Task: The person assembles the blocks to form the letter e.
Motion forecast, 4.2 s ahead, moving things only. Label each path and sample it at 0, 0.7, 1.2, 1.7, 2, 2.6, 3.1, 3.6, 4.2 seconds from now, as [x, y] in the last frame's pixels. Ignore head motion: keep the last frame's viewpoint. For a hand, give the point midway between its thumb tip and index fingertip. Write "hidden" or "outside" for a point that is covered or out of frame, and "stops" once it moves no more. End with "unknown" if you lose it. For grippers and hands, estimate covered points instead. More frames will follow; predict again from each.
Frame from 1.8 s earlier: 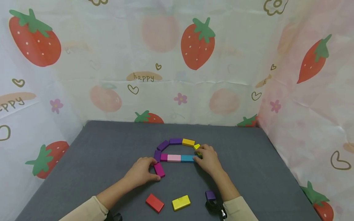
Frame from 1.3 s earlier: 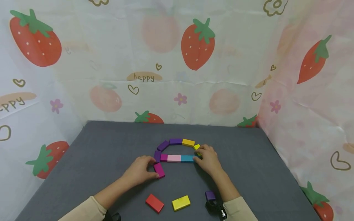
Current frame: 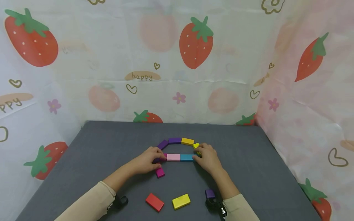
long red block: [155, 202] [155, 202] [155, 202] [155, 202] [155, 202] [155, 202] [154, 200] [156, 198] [161, 188]
right hand: [191, 151] [188, 148] [175, 160] [162, 177] [157, 186] [151, 197] [152, 197] [154, 194] [160, 184]

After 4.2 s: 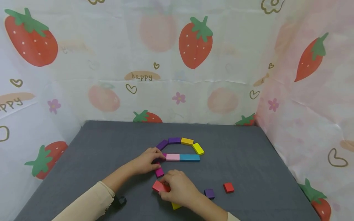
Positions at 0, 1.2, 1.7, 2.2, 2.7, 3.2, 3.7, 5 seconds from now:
long red block: [160, 188] [166, 182] [166, 182] [166, 181] [165, 181] [166, 181] stops
left hand: [162, 159] [162, 159] [162, 159] [162, 159] [162, 159] [162, 159] [162, 159] [167, 176]
right hand: [159, 184] [165, 179] [164, 180] [164, 179] [164, 178] [164, 179] [164, 179] [174, 174]

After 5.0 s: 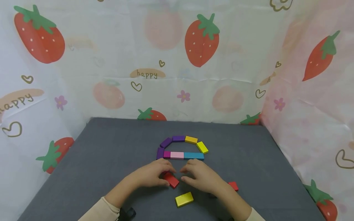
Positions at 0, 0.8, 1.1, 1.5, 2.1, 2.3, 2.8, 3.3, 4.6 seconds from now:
long yellow block: [184, 199] [184, 199] [184, 199] [184, 199] [184, 199] [184, 199] [186, 194] [187, 189] [186, 187]
right hand: [178, 172] [182, 183] [181, 188] [182, 193] [181, 193] [181, 193] [183, 189] [184, 185] [183, 183]

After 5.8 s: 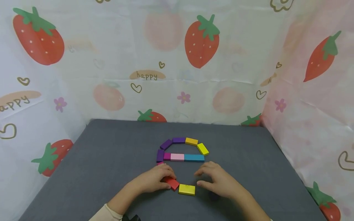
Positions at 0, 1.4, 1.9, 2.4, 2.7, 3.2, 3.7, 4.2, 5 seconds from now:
small purple square block: [213, 196] [213, 196] [214, 195] [210, 192] [206, 191] [201, 190] stops
right hand: [193, 175] [207, 188] [207, 189] [203, 186] [199, 185] [194, 185] stops

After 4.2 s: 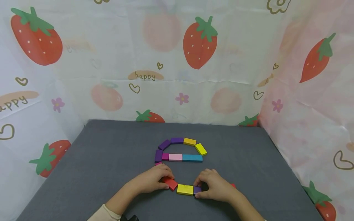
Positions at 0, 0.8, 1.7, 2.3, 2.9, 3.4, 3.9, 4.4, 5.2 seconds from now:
small red square block: [233, 185] [233, 185] [233, 185] [233, 185] [232, 189] [231, 188] [225, 185] [216, 186] [209, 191]
right hand: [191, 186] [191, 186] [219, 175] [225, 182] [225, 183] [224, 183] [219, 181] [211, 181] [204, 186]

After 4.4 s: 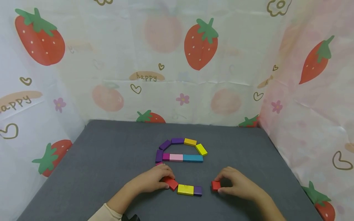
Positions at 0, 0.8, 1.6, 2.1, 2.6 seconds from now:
small red square block: [216, 185] [210, 191] [207, 191] [206, 191] hidden
right hand: [211, 181] [205, 185] [202, 187] [202, 187] unknown

